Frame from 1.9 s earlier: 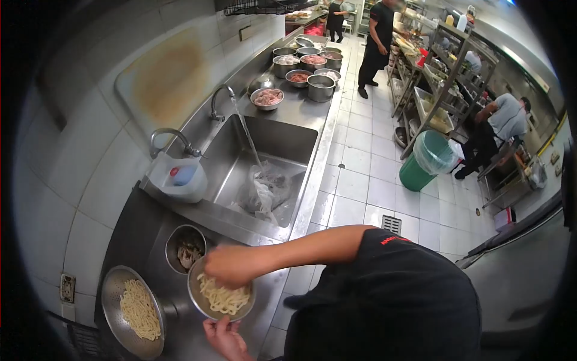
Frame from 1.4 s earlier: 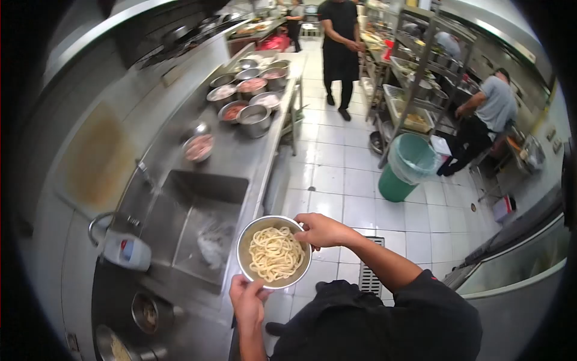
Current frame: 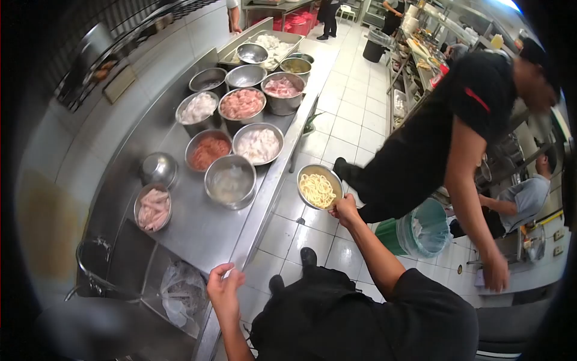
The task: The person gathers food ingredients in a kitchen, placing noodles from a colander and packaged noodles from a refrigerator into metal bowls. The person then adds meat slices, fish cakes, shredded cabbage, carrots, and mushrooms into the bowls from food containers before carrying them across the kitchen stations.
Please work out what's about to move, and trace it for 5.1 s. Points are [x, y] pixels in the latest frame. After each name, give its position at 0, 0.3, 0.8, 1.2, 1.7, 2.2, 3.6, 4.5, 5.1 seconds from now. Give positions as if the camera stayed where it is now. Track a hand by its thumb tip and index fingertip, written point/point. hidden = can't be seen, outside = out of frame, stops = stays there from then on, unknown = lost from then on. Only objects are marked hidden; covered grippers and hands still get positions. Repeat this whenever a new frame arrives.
metal bowl of thick noodles: [319, 187] [336, 155] [372, 147] [388, 115] [383, 62] [400, 53] [428, 55] [438, 70] [438, 70]
metal bowl of noodles: hidden hidden hidden hidden hidden [440, 51] [442, 59] [417, 131] [436, 142]
left hand: [234, 271]/[230, 266] [260, 227]/[256, 223] [324, 115]/[322, 114] [378, 94]/[373, 96] [374, 64]/[371, 64] [391, 54]/[389, 53] [422, 51]/[422, 52] [420, 54]/[420, 56] [377, 63]/[376, 63]
right hand: [333, 201]/[336, 195] [347, 167]/[350, 164] [379, 155]/[381, 156] [398, 122]/[400, 122] [391, 69]/[390, 69] [415, 66]/[414, 68] [437, 62]/[437, 63] [414, 127]/[416, 130] [407, 117]/[405, 119]

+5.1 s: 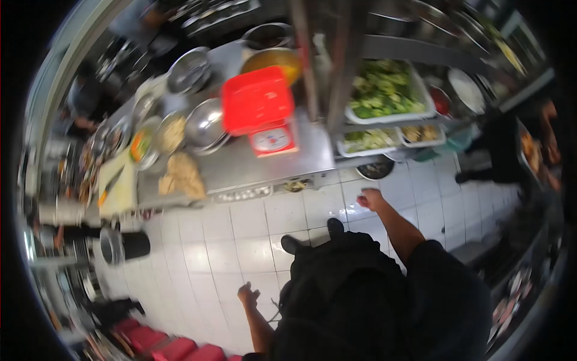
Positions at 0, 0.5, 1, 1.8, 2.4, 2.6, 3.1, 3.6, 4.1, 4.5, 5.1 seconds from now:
left hand: [250, 282]/[247, 282] [205, 286]/[208, 286] [163, 299]/[165, 295] [44, 177]/[47, 174] [42, 161]/[45, 162] [42, 159]/[46, 161] [43, 158]/[47, 162] [44, 163]/[48, 161] [80, 184]/[83, 180] [159, 163]/[162, 163] [188, 130]/[188, 134]
right hand: [361, 188]/[360, 189] [315, 214]/[316, 215] [153, 210]/[157, 206] [184, 173]/[182, 168] [179, 174]/[177, 168] [180, 174]/[178, 167] [181, 172]/[180, 168] [183, 170]/[182, 164] [216, 144]/[222, 146] [231, 139]/[237, 135] [234, 132]/[237, 132]

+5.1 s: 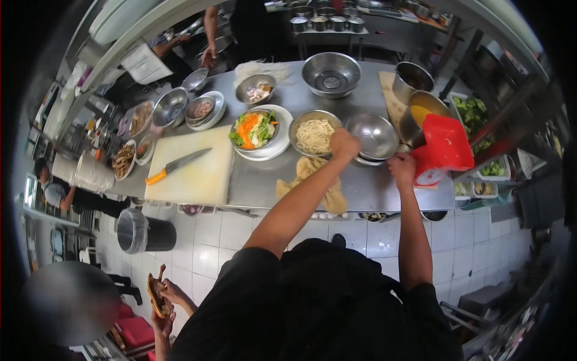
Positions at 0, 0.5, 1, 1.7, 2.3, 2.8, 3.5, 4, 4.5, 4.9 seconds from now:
empty metal bowl: [371, 135] [355, 103] [363, 115] [379, 145] stops
shiny metal mixing bowl: [371, 159] [371, 147] [391, 165] [462, 295] [513, 254] [534, 281] hidden hidden hidden [537, 300]
handful of raw meat slices: hidden hidden hidden hidden hidden hidden [515, 341] hidden hidden [538, 299]
left hand: [355, 137]/[350, 142] [332, 108]/[325, 104] [339, 121]/[334, 116] [445, 230]/[443, 232] [516, 242]/[514, 239] [536, 270]/[538, 267] [543, 286]/[545, 282] unknown
right hand: [391, 156]/[392, 156] [395, 149]/[400, 150] [414, 177]/[421, 177] [463, 310]/[462, 310] [515, 269]/[515, 267] [526, 321]/[525, 326] unknown

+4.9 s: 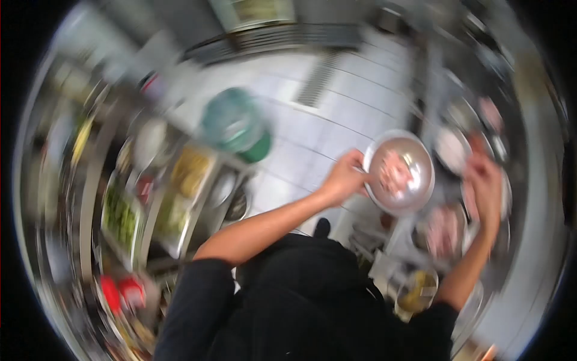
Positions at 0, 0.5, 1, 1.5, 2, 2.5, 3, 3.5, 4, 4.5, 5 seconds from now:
shiny metal mixing bowl: [398, 172] [177, 269] [131, 340] [100, 301] [108, 275] hidden hidden hidden hidden hidden hidden
handful of raw meat slices: [394, 173] [177, 270] [132, 338] [103, 302] [111, 275] hidden hidden hidden hidden hidden hidden
left hand: [372, 179]/[367, 168] [170, 282]/[165, 279] [139, 354]/[138, 354] [108, 312]/[107, 312] [111, 284]/[113, 282] [99, 300]/[99, 296] [124, 284]/[125, 280] [164, 165]/[163, 163] [301, 64]/[300, 65] [260, 114]/[257, 114] [328, 24]/[328, 25]
right hand: [468, 170]/[468, 164] [284, 178]/[283, 172] [254, 241]/[257, 241] [251, 249]/[252, 249] [230, 282]/[229, 282] [241, 281]/[243, 282] [286, 235]/[285, 233] [331, 121]/[331, 119] [436, 94]/[438, 92] [468, 55]/[469, 55] [477, 60]/[477, 60]

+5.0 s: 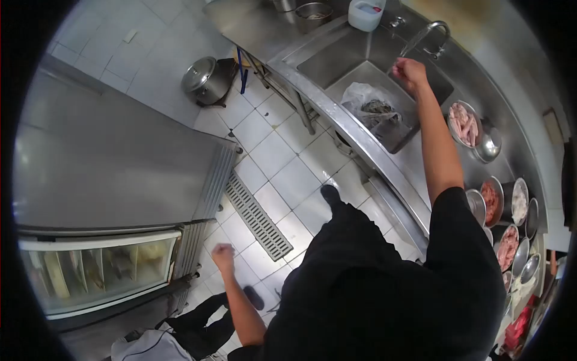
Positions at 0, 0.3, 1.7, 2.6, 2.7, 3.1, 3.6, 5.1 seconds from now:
glass refrigerator door: [97, 271] [97, 271] hidden [95, 307] [98, 317] [97, 348] stops
white lidded plastic tub: hidden hidden hidden [50, 264] [50, 264] [51, 274] [52, 269] [107, 262]
left hand: [231, 252]/[234, 253] [225, 232]/[228, 232] unknown

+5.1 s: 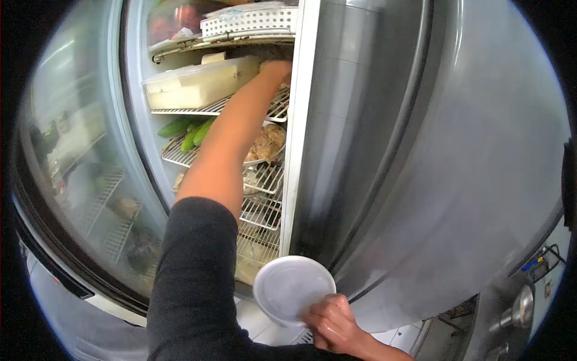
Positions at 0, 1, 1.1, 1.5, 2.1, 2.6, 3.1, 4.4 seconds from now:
white lidded plastic tub: [294, 291] [294, 295] [294, 298] [266, 268] [229, 94] [244, 91] stops
clear packet of noodles: hidden [274, 63] [264, 62] [170, 178] [200, 255] [274, 318] [280, 332] [278, 338]
left hand: [290, 73]/[293, 68] [262, 58]/[263, 56] [250, 62]/[249, 58] [180, 201]/[174, 204] [197, 276]/[191, 276] [229, 255]/[225, 236] [254, 172]/[265, 144] [266, 158]/[255, 138]
right hand: [314, 327]/[305, 318] [308, 323]/[307, 322] [312, 326]/[310, 326] [298, 307]/[295, 318] [223, 86]/[226, 68] [283, 322]/[264, 305] [291, 334]/[269, 324] [288, 342]/[268, 328]

